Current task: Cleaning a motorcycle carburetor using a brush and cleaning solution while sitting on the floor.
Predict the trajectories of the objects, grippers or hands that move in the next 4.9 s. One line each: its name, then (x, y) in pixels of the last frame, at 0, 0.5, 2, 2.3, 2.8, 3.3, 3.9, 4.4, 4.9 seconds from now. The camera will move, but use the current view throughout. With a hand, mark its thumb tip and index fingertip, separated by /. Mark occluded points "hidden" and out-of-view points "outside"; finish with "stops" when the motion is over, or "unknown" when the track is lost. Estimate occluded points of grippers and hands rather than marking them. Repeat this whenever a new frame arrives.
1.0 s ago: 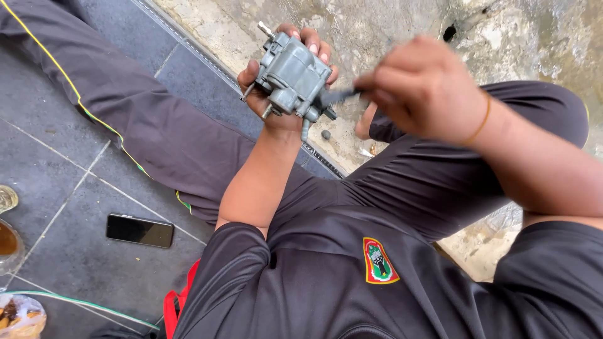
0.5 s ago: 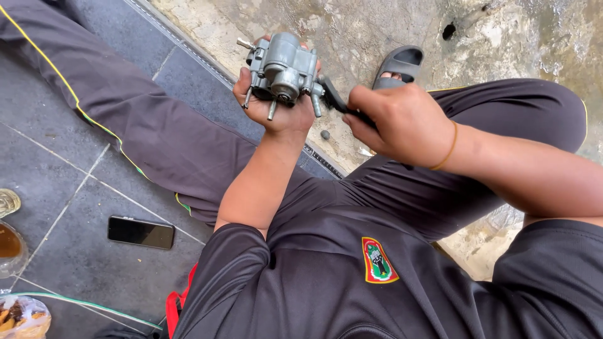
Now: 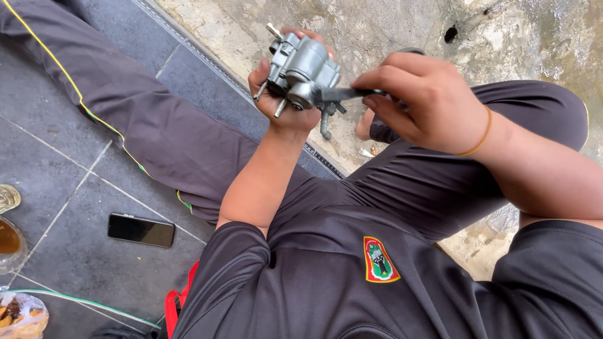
gray metal carburetor: (303, 75) (308, 75) (306, 73) (306, 64) (328, 61) (330, 68) (339, 73) (338, 71) (333, 68)
black cleaning brush: (347, 93) (343, 111) (353, 88) (353, 81) (367, 52) (382, 64) (378, 71) (384, 67) (388, 67)
left hand: (265, 62)/(291, 34) (276, 63)/(296, 38) (274, 64)/(292, 34) (274, 55)/(297, 30) (294, 45)/(312, 24) (310, 55)/(314, 35) (326, 51)/(324, 40) (333, 55)/(325, 38) (325, 49)/(318, 35)
right hand: (369, 94)/(356, 86) (358, 127)/(357, 108) (366, 100)/(365, 96) (360, 94)/(362, 82) (376, 66)/(375, 52) (393, 77)/(393, 66) (399, 55)/(386, 63) (402, 49)/(392, 60) (420, 40)/(396, 56)

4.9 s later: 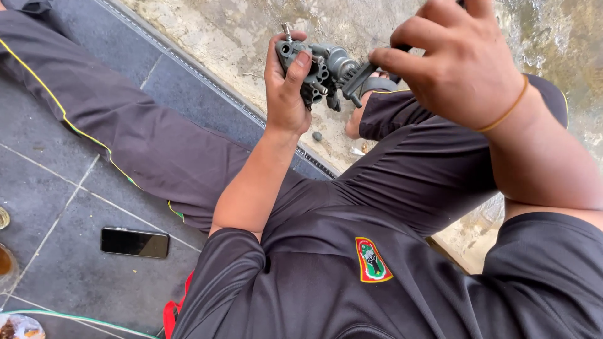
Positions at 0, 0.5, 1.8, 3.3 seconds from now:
black cleaning brush: (369, 69) (368, 62) (356, 80) (388, 37)
left hand: (307, 55)/(300, 40) (291, 52)/(292, 35) stops
right hand: (399, 41)/(377, 57) (390, 34)/(376, 50) (373, 60)/(360, 69) (408, 15)/(404, 28)

